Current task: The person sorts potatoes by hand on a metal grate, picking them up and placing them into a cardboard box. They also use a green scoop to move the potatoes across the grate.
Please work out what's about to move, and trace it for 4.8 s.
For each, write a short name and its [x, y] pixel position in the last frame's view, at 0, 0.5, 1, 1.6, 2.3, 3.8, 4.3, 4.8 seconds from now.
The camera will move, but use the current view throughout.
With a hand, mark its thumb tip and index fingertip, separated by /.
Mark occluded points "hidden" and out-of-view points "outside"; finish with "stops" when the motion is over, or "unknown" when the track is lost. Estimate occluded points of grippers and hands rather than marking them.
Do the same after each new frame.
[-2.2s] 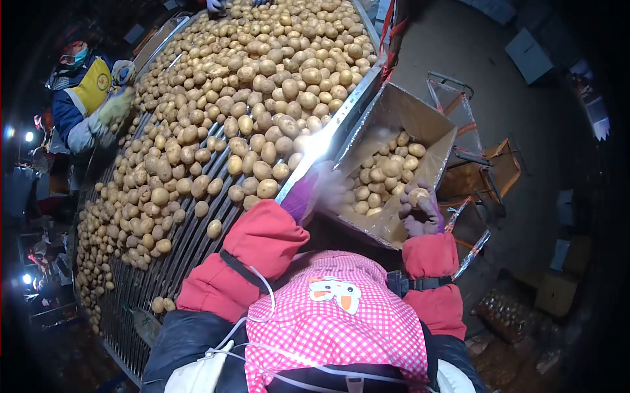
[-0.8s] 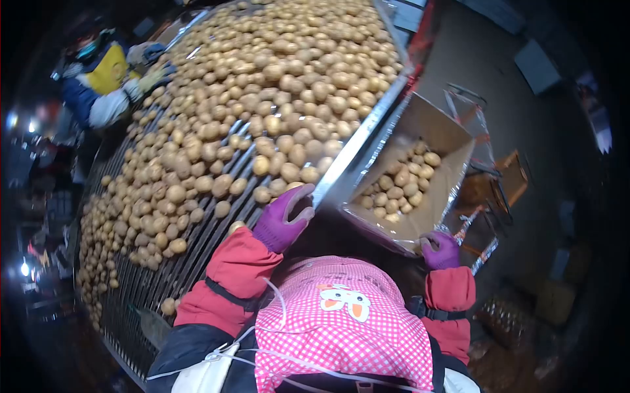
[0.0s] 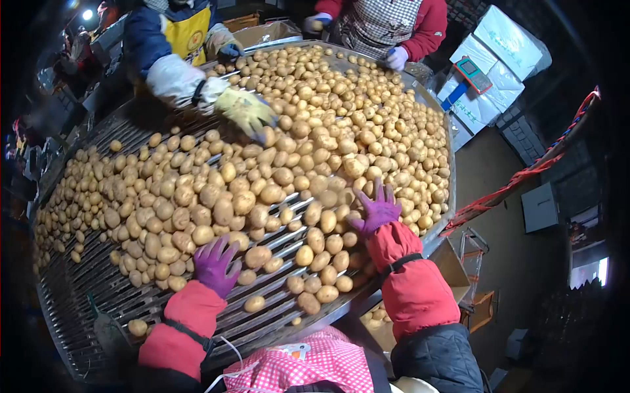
right hand: [352, 220]/[357, 191] [364, 141]/[364, 121] [351, 151]/[348, 129] [330, 142]/[320, 128] [409, 180]/[415, 158] [349, 197]/[348, 185] [358, 148]/[354, 129] [345, 202]/[343, 190]

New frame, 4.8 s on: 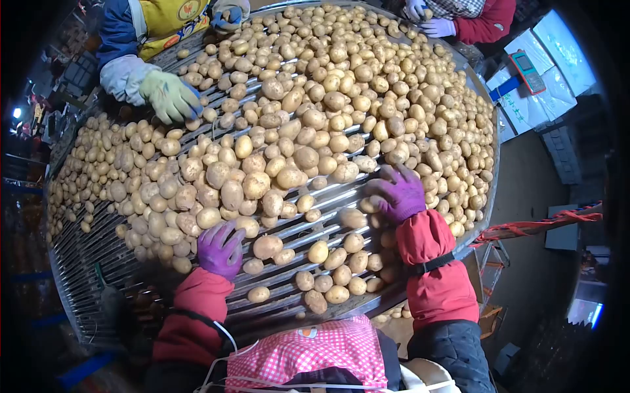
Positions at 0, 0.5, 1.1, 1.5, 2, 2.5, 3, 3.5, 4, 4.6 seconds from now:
left hand: [237, 244]/[244, 232] [236, 244]/[244, 232] [269, 297]/[274, 285] [360, 294]/[373, 287] [275, 185]/[275, 161] [276, 183]/[269, 154] [272, 237]/[269, 214] [262, 272]/[260, 253] [268, 263]/[271, 246] [226, 293]/[215, 269]
right hand: [375, 198]/[374, 184] [373, 236]/[373, 219] [383, 289]/[406, 261] [402, 257]/[417, 238] [410, 244]/[416, 228] [384, 232]/[390, 217] [377, 213]/[381, 204] [319, 234]/[318, 220] [502, 293]/[491, 281] [298, 251]/[291, 231]

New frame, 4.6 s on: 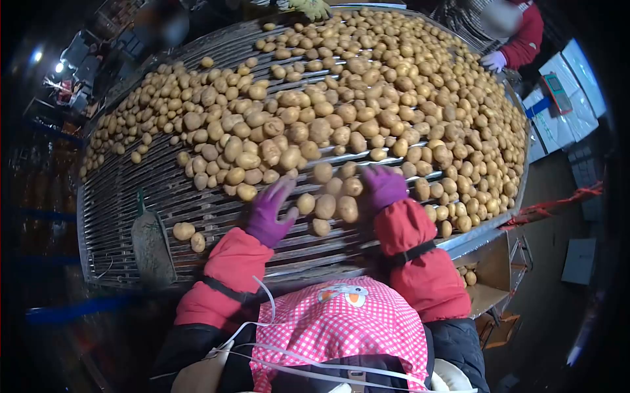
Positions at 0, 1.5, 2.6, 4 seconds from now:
large tan potato: [348, 209] [433, 250] hidden hidden
left hand: [298, 213]/[297, 185] [445, 242]/[447, 241] [195, 181]/[184, 169] [375, 229]/[386, 205]
right hand: [368, 191]/[365, 172] [474, 355]/[472, 345] [393, 193]/[390, 186] [482, 258]/[487, 249]

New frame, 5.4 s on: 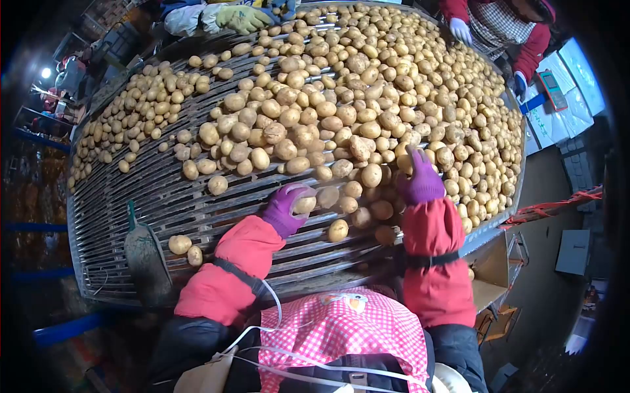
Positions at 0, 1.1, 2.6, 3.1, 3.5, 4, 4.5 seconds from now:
pale oval potato: [304, 204] [461, 303] hidden hidden hidden hidden hidden
round tan potato: [406, 163] [447, 322] hidden hidden hidden hidden hidden
left hand: [307, 211]/[310, 191] [459, 292]/[459, 289] [277, 184]/[272, 162] [290, 185]/[290, 164] [316, 177]/[316, 163] [278, 176]/[272, 163] [322, 161]/[318, 133]
right hand: [398, 174]/[405, 148] [470, 309]/[464, 292] [363, 188]/[353, 164] [393, 123]/[396, 110] [391, 146]/[394, 143] [340, 155]/[339, 141] [327, 163]/[332, 144]

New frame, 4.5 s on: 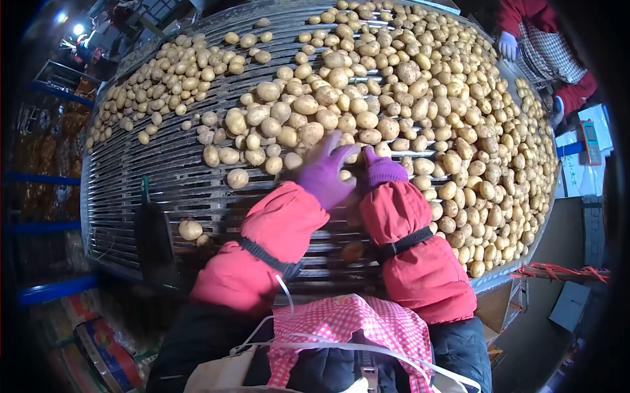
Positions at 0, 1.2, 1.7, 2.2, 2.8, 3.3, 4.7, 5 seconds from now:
handful of small potatoes: hidden [432, 189] [373, 228] [399, 217] [497, 321] hidden hidden hidden
left hand: [352, 179]/[354, 148] [340, 172]/[352, 156] [341, 173]/[349, 155] [354, 188]/[356, 164] [370, 202]/[376, 175] [273, 184]/[265, 165] [263, 183]/[264, 165] [262, 183]/[264, 165]
right hand: [357, 178]/[366, 157] [433, 179]/[432, 169] [378, 223]/[373, 209] [398, 203]/[391, 194] [511, 324]/[505, 315] [531, 299]/[528, 291] [508, 148]/[508, 135] [468, 121]/[473, 102]

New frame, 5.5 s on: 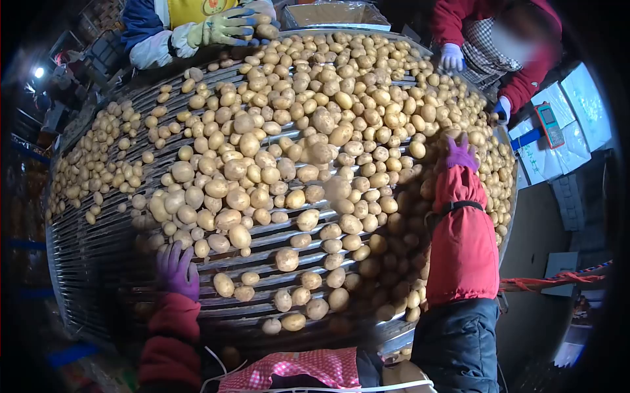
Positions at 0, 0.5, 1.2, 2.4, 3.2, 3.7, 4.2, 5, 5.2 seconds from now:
oval golden potato: hidden hidden hidden hidden [444, 286] [444, 286] [442, 284] [399, 372] [397, 387]
large round potato: hidden hidden hidden hidden hidden [331, 125] [384, 243] [362, 355] [352, 372]
left hand: [191, 266]/[189, 250] [192, 267]/[191, 251] [191, 266]/[190, 251] [188, 265]/[188, 250] [258, 235]/[253, 216] [335, 137]/[334, 115] [371, 228]/[386, 222] [369, 367]/[377, 340] [360, 383]/[380, 363]
right hand: [439, 157]/[445, 139] [369, 259]/[366, 246] [392, 224]/[389, 193] [348, 141]/[356, 120] [454, 292]/[436, 274] [454, 296]/[431, 275] [453, 295]/[428, 274] [390, 389]/[383, 358] outside/[385, 372]

